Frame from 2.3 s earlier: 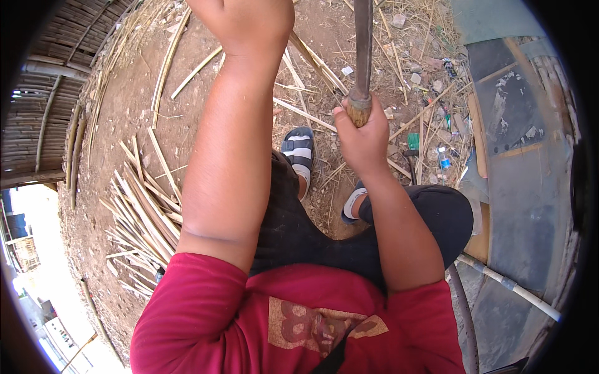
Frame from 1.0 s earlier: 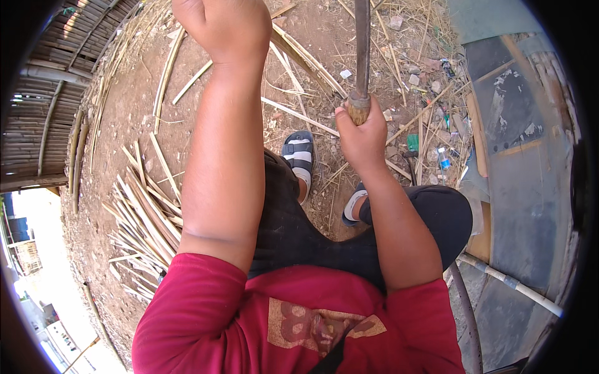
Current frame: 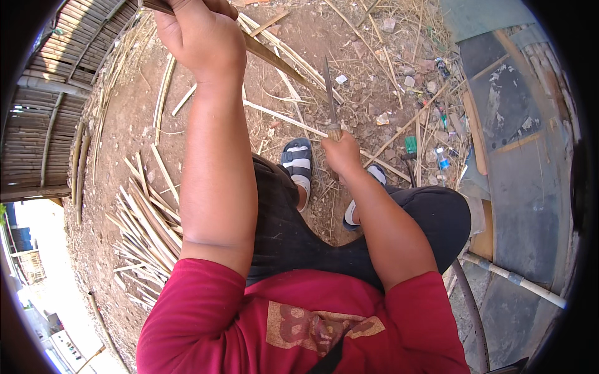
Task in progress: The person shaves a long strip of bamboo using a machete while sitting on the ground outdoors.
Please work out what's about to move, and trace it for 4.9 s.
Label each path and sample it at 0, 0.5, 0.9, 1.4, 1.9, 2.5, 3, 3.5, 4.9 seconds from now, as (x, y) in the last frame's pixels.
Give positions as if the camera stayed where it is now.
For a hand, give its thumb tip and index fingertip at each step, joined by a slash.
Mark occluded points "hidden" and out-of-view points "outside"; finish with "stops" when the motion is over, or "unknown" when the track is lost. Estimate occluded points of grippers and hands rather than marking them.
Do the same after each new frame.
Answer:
machete with wooden handle: (331, 103) (343, 94) (319, 107) (324, 104) (321, 102) (323, 113) (324, 115) (324, 104) (325, 111)
long bamboo strip: (259, 50) (255, 48) (249, 62) (260, 66) (261, 66) (263, 65) (254, 66) (257, 69) (266, 60)
left hand: outside outside (98, 1)/(142, 4) (84, 23)/(143, 17) (77, 25)/(135, 24) outside/(146, 21) (99, 6)/(138, 29) (91, 13)/(136, 30) unknown

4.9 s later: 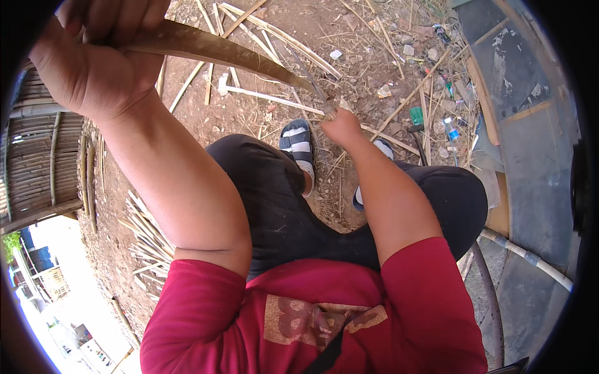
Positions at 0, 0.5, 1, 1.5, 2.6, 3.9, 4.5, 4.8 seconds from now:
machete with wooden handle: (317, 90) (330, 109) (328, 107) (310, 95) (461, 3) hidden (502, 2) (497, 6)
long bamboo strip: (220, 50) (250, 41) hidden hidden outside (413, 24) outside outside
right hand: (327, 126)/(334, 116) (334, 136)/(341, 127) (330, 135)/(337, 129) (315, 130)/(323, 122) (418, 30)/(416, 15) (479, 36)/(470, 15) (495, 52)/(497, 43) (480, 48)/(482, 47)

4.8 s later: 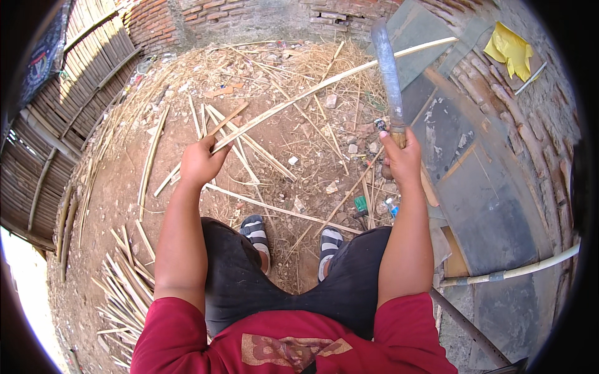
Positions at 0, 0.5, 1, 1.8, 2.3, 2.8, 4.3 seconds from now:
machete with wooden handle: (393, 93) (402, 91) (374, 95) (382, 91) (361, 98) (405, 89) (344, 92)
long bamboo strip: (314, 89) (312, 93) (316, 100) (329, 93) (322, 96) (323, 96) (328, 86)
left hand: (230, 146)/(212, 155) (229, 147)/(213, 155) (230, 150)/(215, 157) (233, 144)/(219, 151) (230, 146)/(218, 151) (231, 147)/(219, 153) (329, 88)/(339, 82)
right hand: (380, 134)/(384, 132) (379, 132)/(384, 131) (365, 142)/(370, 136) (367, 137)/(374, 133) (357, 148)/(362, 143) (379, 135)/(386, 130) (334, 157)/(336, 145)

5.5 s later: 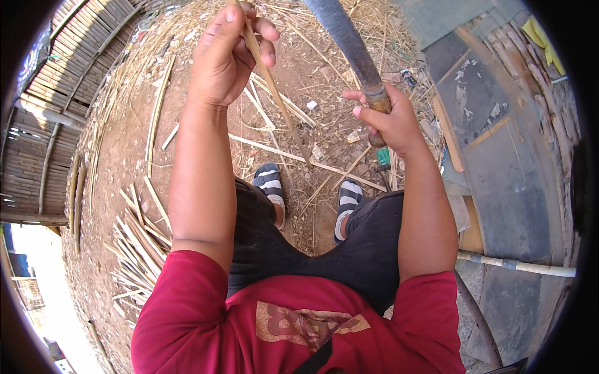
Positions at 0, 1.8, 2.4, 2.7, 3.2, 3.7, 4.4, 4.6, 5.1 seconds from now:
machete with wooden handle: (360, 58) (291, 94) (286, 97) (288, 113) (285, 113) (282, 110) (281, 111) (280, 91) (281, 113)
long bamboo strip: (262, 67) (237, 84) (225, 84) (226, 82) (221, 85) (221, 88) stops
left hand: (214, 11)/(252, 14) (203, 9)/(211, 39) (120, 29)/(186, 20) (121, 31)/(181, 26) (117, 34)/(175, 27) (117, 22)/(181, 20) (118, 33)/(178, 32) (118, 29)/(180, 28) (115, 33)/(178, 33)
right hand: (356, 108)/(355, 93) (315, 136)/(329, 122) (311, 138)/(325, 129) (311, 142)/(323, 133) (306, 144)/(315, 135) (300, 144)/(312, 137) (296, 144)/(309, 136) (298, 134)/(312, 123) (298, 146)/(310, 135)

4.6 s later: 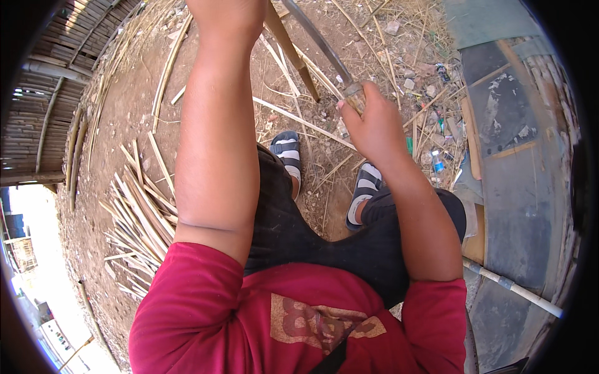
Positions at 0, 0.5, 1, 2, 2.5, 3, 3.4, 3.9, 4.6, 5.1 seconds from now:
machete with wooden handle: (330, 56) (324, 80) (328, 88) (327, 85) (330, 84) (324, 84) (327, 81) (328, 86) (331, 88) (323, 70)
right hand: (344, 107)/(359, 98) (339, 121)/(352, 110) (342, 120)/(353, 107) (344, 122)/(352, 108) (347, 118)/(357, 105) (343, 123)/(353, 114) (344, 116)/(355, 102) (342, 123)/(352, 104) (345, 125)/(353, 115) (343, 116)/(352, 104)

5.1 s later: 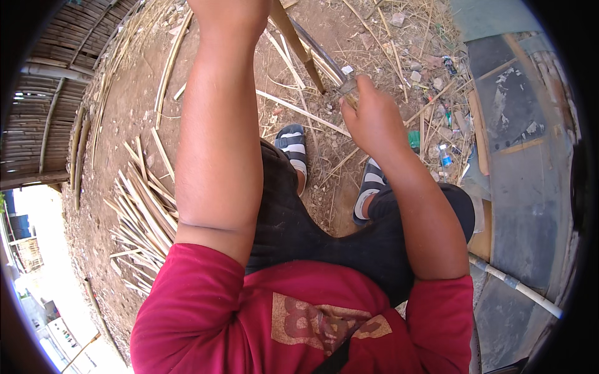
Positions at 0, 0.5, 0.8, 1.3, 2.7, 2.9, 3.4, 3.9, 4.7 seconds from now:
machete with wooden handle: (328, 61) (336, 80) (342, 76) (335, 79) (315, 69) (320, 75) (334, 83) (359, 61) (385, 28)
long bamboo strip: (286, 18) (282, 13) (283, 2) (282, 15) (277, 10) (288, 15) (272, 11) (240, 21) (219, 57)
right hand: (350, 109)/(359, 96) (354, 112)/(365, 102) (358, 109)/(369, 100) (348, 118)/(356, 112) (332, 103)/(340, 92) (333, 109)/(341, 99) (342, 120)/(350, 113) (394, 97)/(395, 89) (409, 89)/(410, 78)

